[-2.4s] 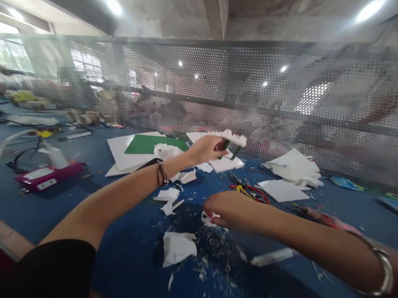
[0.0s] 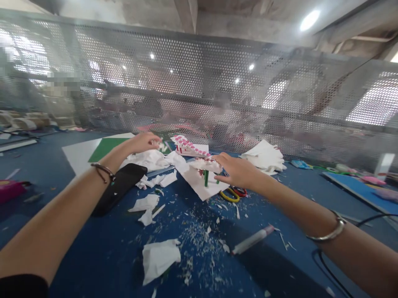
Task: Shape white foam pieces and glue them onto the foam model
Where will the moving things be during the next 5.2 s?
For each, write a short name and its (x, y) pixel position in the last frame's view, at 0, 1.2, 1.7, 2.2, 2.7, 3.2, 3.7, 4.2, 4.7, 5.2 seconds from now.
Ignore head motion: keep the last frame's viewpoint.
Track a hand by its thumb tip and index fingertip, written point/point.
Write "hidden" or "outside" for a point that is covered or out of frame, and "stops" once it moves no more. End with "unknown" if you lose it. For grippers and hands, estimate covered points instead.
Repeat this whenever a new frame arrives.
thin white foam sheet: (160, 258) (160, 258) (160, 258) (159, 246) (159, 234) (174, 206) (196, 194) (206, 237) (197, 220) (205, 207)
left hand: (160, 145)/(159, 140) (157, 179)/(155, 163) (185, 261)/(196, 226) unknown
right hand: (216, 176)/(213, 161) (225, 161)/(217, 159) (244, 155)/(234, 150) (274, 145)/(277, 151) (251, 150)/(252, 149) (245, 140)/(244, 142) (207, 208)/(200, 177) (217, 222)/(217, 223) (204, 255)/(192, 236) (221, 210)/(213, 201)

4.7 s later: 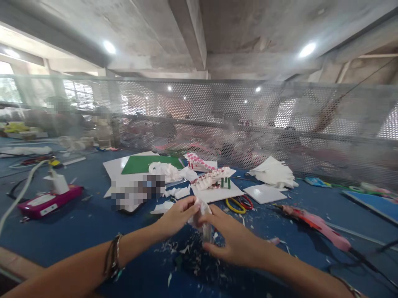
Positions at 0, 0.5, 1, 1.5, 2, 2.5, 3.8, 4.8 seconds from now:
thin white foam sheet: (203, 217) (209, 207) (215, 198) (217, 199) (221, 213) (221, 224) (218, 218) (202, 224)
left hand: (204, 204)/(200, 213) (200, 197)/(194, 206) (196, 194)/(192, 198) (195, 194)/(192, 189) (200, 210)/(204, 196) (199, 218)/(206, 220) (197, 216)/(200, 218) (201, 247)/(195, 248)
right hand: (208, 246)/(199, 229) (223, 211)/(217, 204) (233, 187)/(230, 185) (239, 191)/(234, 188) (241, 211)/(235, 205) (241, 214)/(234, 210) (242, 226)/(231, 218) (200, 262)/(197, 247)

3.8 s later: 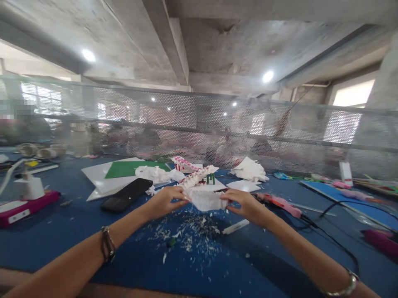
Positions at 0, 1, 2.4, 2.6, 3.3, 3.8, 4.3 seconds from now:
thin white foam sheet: (206, 199) (193, 207) stops
left hand: (189, 201)/(191, 204) (192, 228)/(187, 231) (184, 230)/(178, 234) (182, 232)/(175, 234) (176, 237)/(182, 234) (176, 229)/(179, 231) (183, 244)/(181, 236)
right hand: (226, 206)/(217, 202) (193, 241)/(189, 230) (191, 227)/(191, 228) (190, 228)/(192, 228) (190, 227)/(189, 226) (187, 236)/(185, 233) (193, 232)/(189, 232)

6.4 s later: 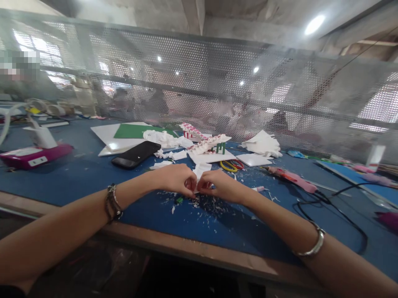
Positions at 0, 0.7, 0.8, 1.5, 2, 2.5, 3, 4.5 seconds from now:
left hand: (192, 198)/(191, 194) (191, 191)/(188, 193) (191, 191)/(186, 194) (187, 192)/(182, 193) (179, 191)/(185, 192) (176, 193)/(181, 191) (196, 189)/(188, 190) (203, 169)/(205, 166)
right hand: (200, 193)/(197, 193) (199, 191)/(196, 191) (199, 190)/(196, 191) (196, 189)/(198, 191) (199, 189)/(192, 190) (189, 193)/(186, 196) (199, 185)/(197, 189) (202, 167)/(202, 172)

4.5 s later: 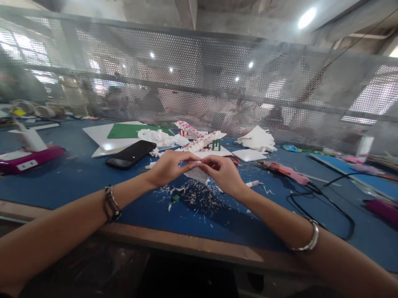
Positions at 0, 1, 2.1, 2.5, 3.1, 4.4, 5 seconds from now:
thin white foam sheet: (197, 172) (199, 176) (206, 180) (207, 188) (209, 184) stops
left hand: (199, 166)/(201, 163) (199, 165)/(195, 169) (197, 162)/(195, 167) (200, 167)/(198, 172) stops
right hand: (197, 164)/(198, 169) (200, 165)/(199, 171) (213, 154)/(208, 151) (200, 174)/(197, 172) (200, 171)/(198, 167) (203, 170)/(200, 168) (203, 168)/(203, 170)

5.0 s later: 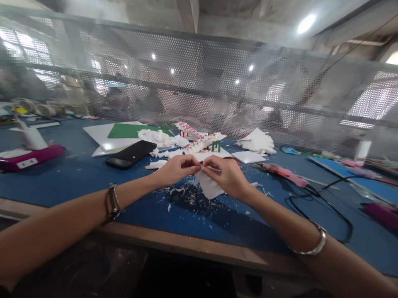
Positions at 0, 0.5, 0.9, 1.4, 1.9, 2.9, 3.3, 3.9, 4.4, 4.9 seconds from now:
right hand: (202, 169)/(202, 170) (202, 168)/(202, 171) (203, 165)/(204, 165) (204, 164)/(205, 162) (204, 163)/(205, 161) (205, 171)/(199, 170) (199, 176)/(195, 168) (202, 171)/(199, 171) (202, 169)/(202, 170) (203, 168)/(205, 169)

